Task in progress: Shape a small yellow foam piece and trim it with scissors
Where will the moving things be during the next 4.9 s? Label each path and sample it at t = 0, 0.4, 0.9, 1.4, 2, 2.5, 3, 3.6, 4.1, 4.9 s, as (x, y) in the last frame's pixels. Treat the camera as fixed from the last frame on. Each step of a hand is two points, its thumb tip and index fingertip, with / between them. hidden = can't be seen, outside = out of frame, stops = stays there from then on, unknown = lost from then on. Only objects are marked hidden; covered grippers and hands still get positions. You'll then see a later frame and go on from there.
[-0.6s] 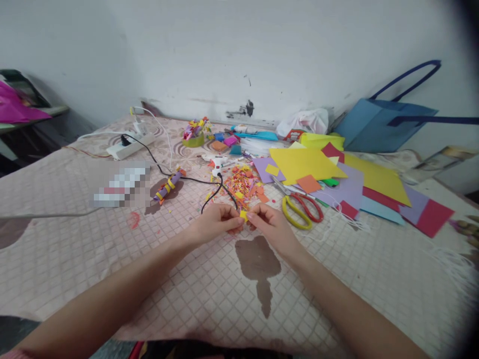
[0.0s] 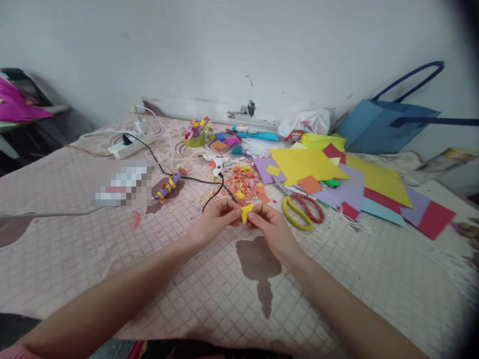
right hand: (247, 213)/(250, 218) (247, 215)/(250, 217) (249, 215)/(253, 212) (251, 215)/(251, 213) (249, 211)/(249, 214) (248, 213)/(251, 221) (247, 214)/(250, 219) (246, 214)/(249, 226) (250, 211)/(254, 223) (292, 203)/(302, 200)

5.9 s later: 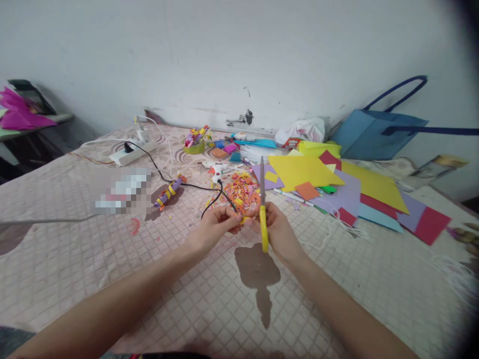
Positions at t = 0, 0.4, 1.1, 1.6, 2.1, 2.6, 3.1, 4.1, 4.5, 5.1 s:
small yellow foam piece: (244, 219) (245, 221) (245, 191) (245, 176) (244, 182) (244, 181) (242, 182) (239, 183) stops
scissors with yellow and red handles: (263, 207) (269, 207) (269, 214) (261, 220) stops
left hand: (246, 217)/(238, 223) (247, 218)/(241, 224) (246, 193)/(239, 196) (244, 179)/(241, 186) (244, 181)/(240, 188) (245, 182)/(239, 188) (243, 183)/(238, 189) (239, 180)/(233, 187) (238, 180)/(235, 187) (238, 183)/(232, 189)
right hand: (245, 220)/(256, 212) (249, 219)/(260, 214) (258, 212)/(255, 223) (249, 219)/(253, 230) (246, 221)/(254, 231) (247, 219)/(256, 231) (245, 221)/(256, 231) stops

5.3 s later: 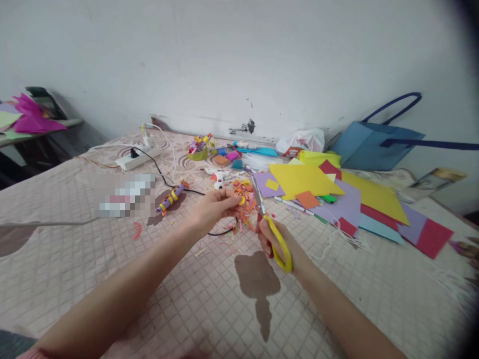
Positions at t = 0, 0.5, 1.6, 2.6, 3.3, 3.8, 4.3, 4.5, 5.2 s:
small yellow foam piece: (242, 200) (248, 216) (254, 234) (250, 234) (251, 232) (252, 235) (252, 235) (252, 235) (248, 228)
scissors with yellow and red handles: (267, 219) (287, 212) (290, 215) stops
left hand: (245, 198)/(237, 203) (253, 212)/(247, 215) (260, 229)/(251, 230) (255, 229)/(246, 233) (256, 228)/(249, 233) (257, 230)/(249, 234) (256, 230)/(250, 234) (255, 231)/(250, 234) (254, 233)/(248, 231)
right hand: (258, 219)/(259, 234) (288, 214)/(294, 213) (256, 232)/(256, 231) (253, 229)/(254, 229) (257, 230)/(257, 227) (256, 229)/(256, 230) (257, 231)/(256, 231) (255, 232)/(255, 231) (253, 234)/(250, 235)

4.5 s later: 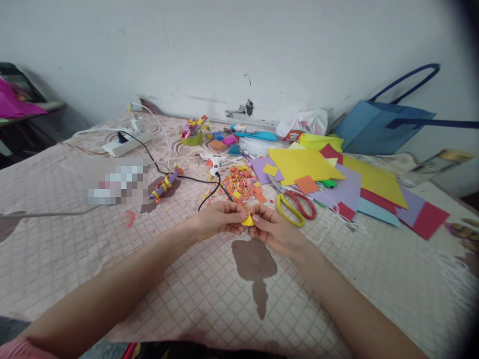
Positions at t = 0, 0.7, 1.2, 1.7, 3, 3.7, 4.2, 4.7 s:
left hand: (252, 216)/(246, 220) (250, 219)/(244, 217) (249, 221)/(245, 218) (250, 223)/(246, 219) (249, 225)/(246, 215) (248, 223)/(242, 212) (249, 219)/(248, 212) (249, 219)/(250, 210)

